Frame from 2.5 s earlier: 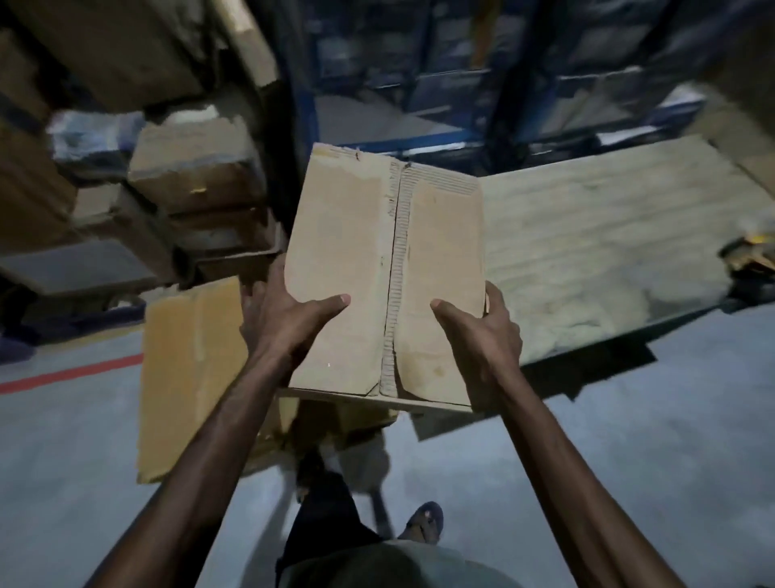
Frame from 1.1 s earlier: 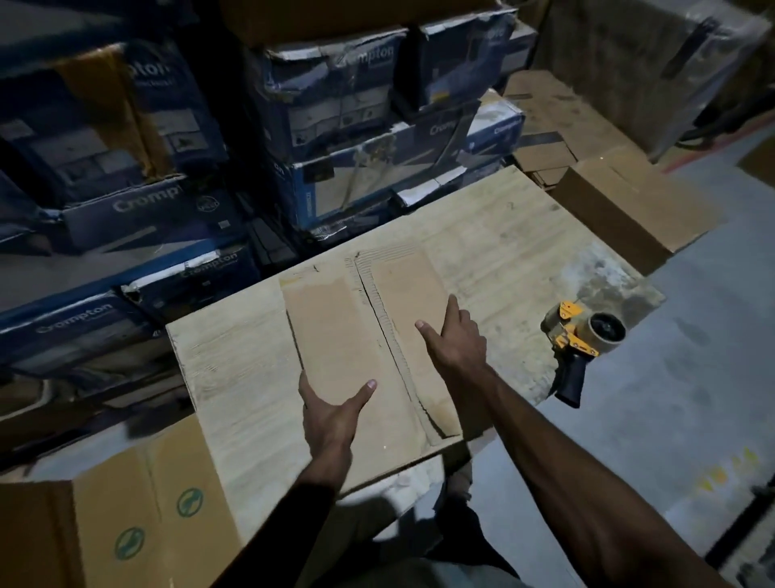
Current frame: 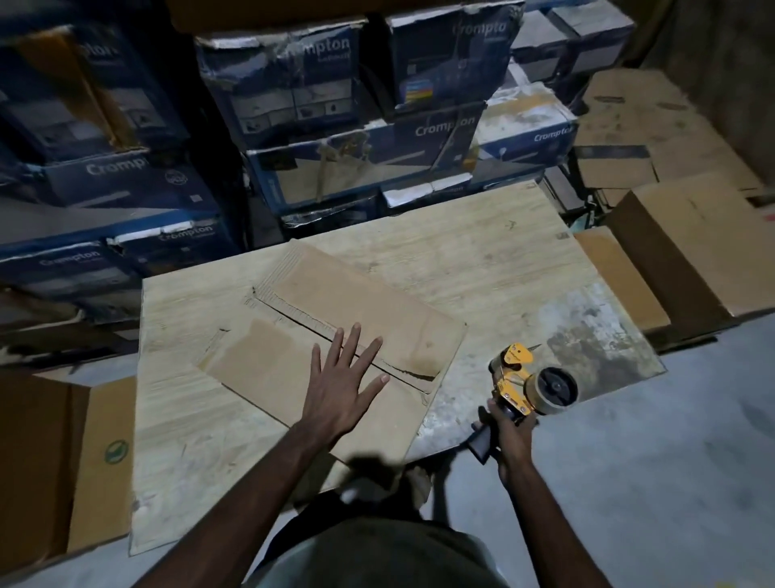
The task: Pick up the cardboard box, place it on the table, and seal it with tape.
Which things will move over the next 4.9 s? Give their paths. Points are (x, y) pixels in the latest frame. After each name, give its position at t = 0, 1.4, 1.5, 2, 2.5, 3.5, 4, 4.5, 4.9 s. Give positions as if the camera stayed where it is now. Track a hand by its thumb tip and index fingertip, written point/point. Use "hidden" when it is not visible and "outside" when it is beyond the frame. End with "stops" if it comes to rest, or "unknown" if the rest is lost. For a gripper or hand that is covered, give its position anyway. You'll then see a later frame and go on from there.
brown cardboard box: (339, 346) (328, 340) (328, 340) (328, 340) (328, 340) (328, 340) (328, 340) (331, 341) (312, 336)
yellow and black tape dispenser: (523, 390) (276, 354) (273, 354) (260, 325) (268, 286) (299, 300) (295, 306) (294, 307) (283, 305)
left hand: (385, 373)/(376, 335) (257, 374)/(269, 375) (252, 372)/(265, 375) (245, 355)/(256, 354) (244, 312)/(249, 314) (236, 281)/(234, 285) (244, 293)/(243, 298) (256, 299)/(240, 298) (248, 305)/(251, 280)
right hand: (483, 408)/(507, 402) (299, 407)/(295, 374) (295, 406)/(294, 374) (293, 368)/(285, 334) (298, 326)/(283, 297) (324, 338)/(314, 309) (323, 341)/(310, 311) (322, 341)/(309, 312) (310, 338)/(300, 309)

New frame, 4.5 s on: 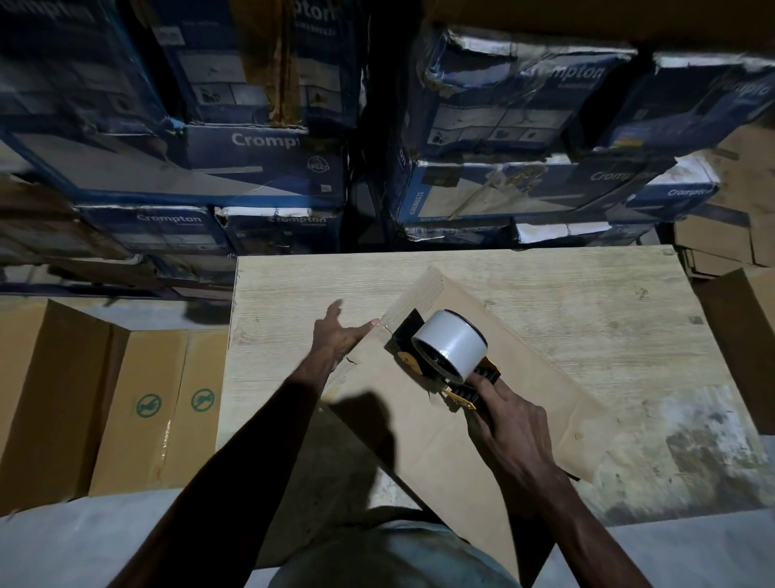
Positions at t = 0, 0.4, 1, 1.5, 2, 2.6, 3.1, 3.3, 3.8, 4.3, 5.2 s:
brown cardboard box: (460, 398) (464, 403) (470, 415) (463, 415) (462, 414) (490, 433) (490, 436) (476, 423) (479, 425) (472, 415) (453, 382)
yellow and black tape dispenser: (444, 361) (439, 361) (433, 354) (501, 408) (504, 415) (555, 457) (581, 476) (582, 479) (628, 516) (618, 522) (598, 510)
left hand: (378, 323)/(348, 310) (385, 340)/(389, 310) (385, 356)/(397, 326) (388, 356)/(396, 322) (459, 429)/(459, 385) (462, 428)/(474, 390) (501, 479)/(503, 416) (548, 520)/(541, 456) (542, 508)/(548, 448) (586, 579)/(580, 485) (508, 472)/(532, 422)
right hand: (470, 409)/(462, 374) (462, 407)/(458, 370) (471, 401)/(468, 375) (539, 470)/(542, 442) (545, 471)/(546, 448) (613, 514)/(596, 482) (656, 546)/(636, 514) (658, 546)/(635, 514) outside/(700, 571) outside/(667, 568) (655, 586)/(647, 562)

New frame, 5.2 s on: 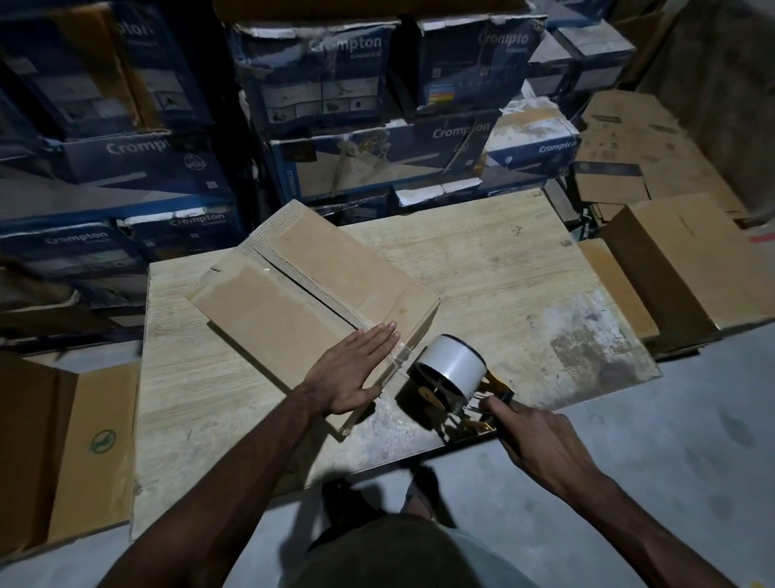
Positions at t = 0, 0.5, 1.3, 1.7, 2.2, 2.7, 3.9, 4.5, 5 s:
brown cardboard box: (315, 306) (314, 305) (310, 304) (340, 313) (338, 312) (343, 292) (341, 294) (337, 286) (337, 286)
yellow and black tape dispenser: (453, 386) (427, 383) (492, 380) (515, 354) (513, 356) (513, 356) (496, 338) (402, 358) (380, 378)
left hand: (386, 380)/(395, 330) (387, 382)/(397, 332) (371, 385)/(397, 328) (370, 413)/(405, 374) (390, 407)/(359, 372) (350, 405)/(336, 349) (330, 354)/(342, 365) (347, 354)/(362, 371) (340, 410)/(348, 410)
right hand: (501, 433)/(488, 413) (460, 424)/(454, 402) (478, 406)/(488, 394) (482, 353)/(491, 372) (394, 403)/(396, 350) (358, 396)/(395, 346) (470, 362)/(490, 353) (422, 414)/(425, 372) (419, 429)/(410, 389)

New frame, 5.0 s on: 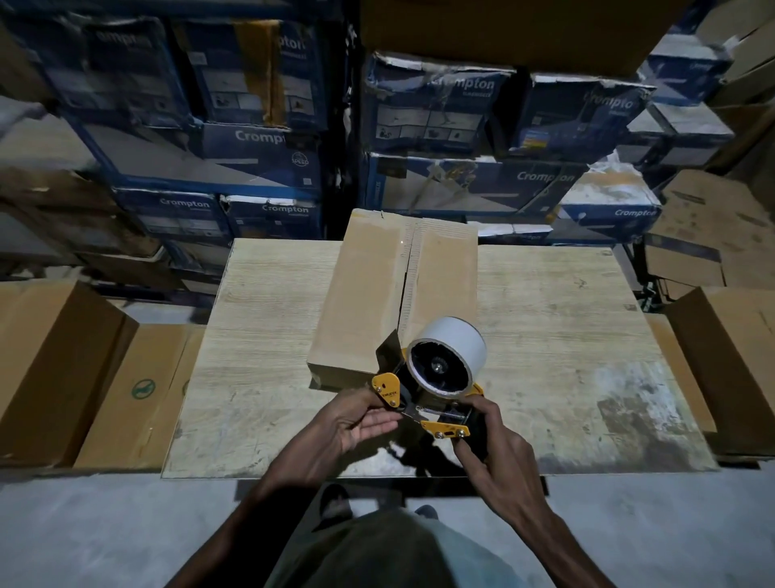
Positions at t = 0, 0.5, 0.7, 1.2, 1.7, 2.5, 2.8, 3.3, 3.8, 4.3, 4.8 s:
yellow and black tape dispenser: (434, 382) (409, 371) (385, 353) (401, 351) (394, 356) (395, 365) (396, 368) (351, 353) (351, 348) (408, 372) (426, 382)
left hand: (384, 405)/(392, 407) (362, 386)/(365, 388) (347, 376)/(352, 378) (296, 352)/(301, 353) (296, 356)/(300, 356) (310, 371)/(292, 374) (321, 379)/(318, 347) (290, 350)/(292, 327) (313, 375)/(318, 354) (310, 366)/(327, 341) (350, 383)/(357, 358)
right hand: (459, 443)/(461, 399) (445, 420)/(442, 385) (429, 389)/(421, 359) (448, 381)/(438, 350) (441, 382)/(430, 353) (442, 394)/(430, 362) (445, 399)/(429, 365) (392, 391)/(379, 359) (390, 385)/(383, 354) (453, 417)/(438, 383) (466, 424)/(456, 392)

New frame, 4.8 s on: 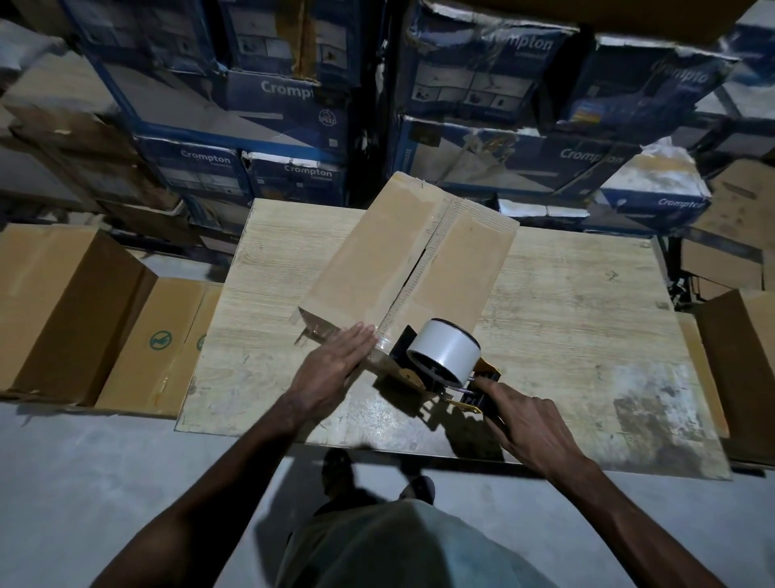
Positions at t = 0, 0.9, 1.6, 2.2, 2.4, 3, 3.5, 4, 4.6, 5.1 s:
brown cardboard box: (411, 276) (411, 276) (415, 278) (424, 274) (430, 275) (436, 276) (422, 290) (424, 298) (404, 294) (404, 295)
yellow and black tape dispenser: (443, 366) (474, 389) (481, 390) (508, 428) (478, 418) (477, 425) (583, 423) (577, 424) (573, 417) (573, 417)
left hand: (364, 359)/(372, 333) (379, 372)/(400, 342) (413, 397)/(439, 368) (426, 384)/(440, 366) (432, 385)/(440, 365) (419, 390)/(441, 367) (437, 417)/(461, 374) (336, 378)/(365, 341) (309, 380)/(333, 349) (322, 373)/(333, 350)
right hand: (481, 413)/(473, 379) (523, 444)/(513, 401) (532, 444)/(519, 403) (557, 487)/(549, 446) (516, 466)/(511, 434) (492, 484)/(490, 455) (546, 439)/(561, 439) (566, 436)/(592, 440) (482, 396)/(470, 361) (465, 393)/(473, 363)

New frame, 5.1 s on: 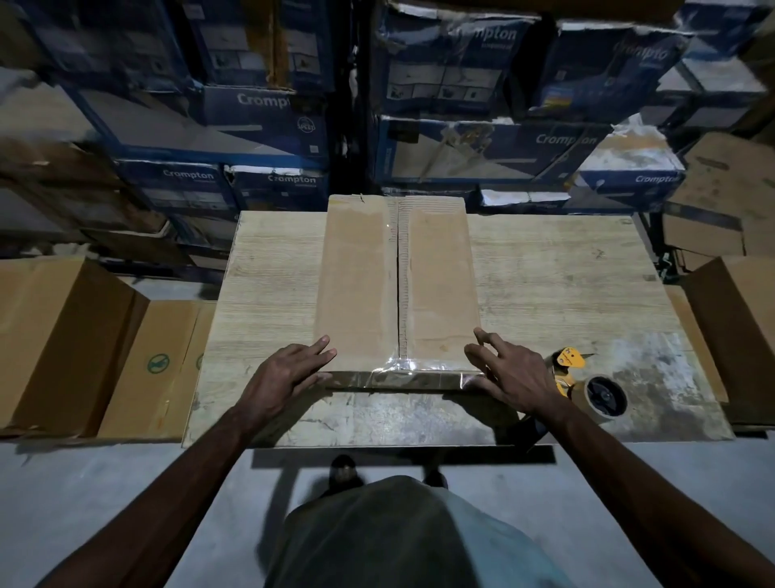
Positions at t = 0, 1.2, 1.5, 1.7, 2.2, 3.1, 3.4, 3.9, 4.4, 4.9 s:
brown cardboard box: (398, 289) (395, 272) (396, 271) (395, 273) (396, 274) (397, 276) (385, 306) (399, 308) (397, 302) (441, 304)
left hand: (325, 373)/(334, 350) (395, 356)/(384, 359) (390, 361)/(389, 350) (393, 359)/(389, 347) (334, 355)/(308, 335) (327, 316)/(321, 343) (431, 396)/(426, 418) (374, 300)/(366, 301) (298, 328)/(302, 334) (413, 375)/(391, 361)
right hand: (467, 379)/(473, 349) (390, 356)/(405, 353) (380, 357)/(401, 343) (374, 357)/(400, 343) (448, 369)/(477, 354) (452, 335)/(469, 319) (478, 307)/(498, 283) (453, 369)/(493, 336) (480, 328)/(489, 307) (474, 342)/(522, 339)

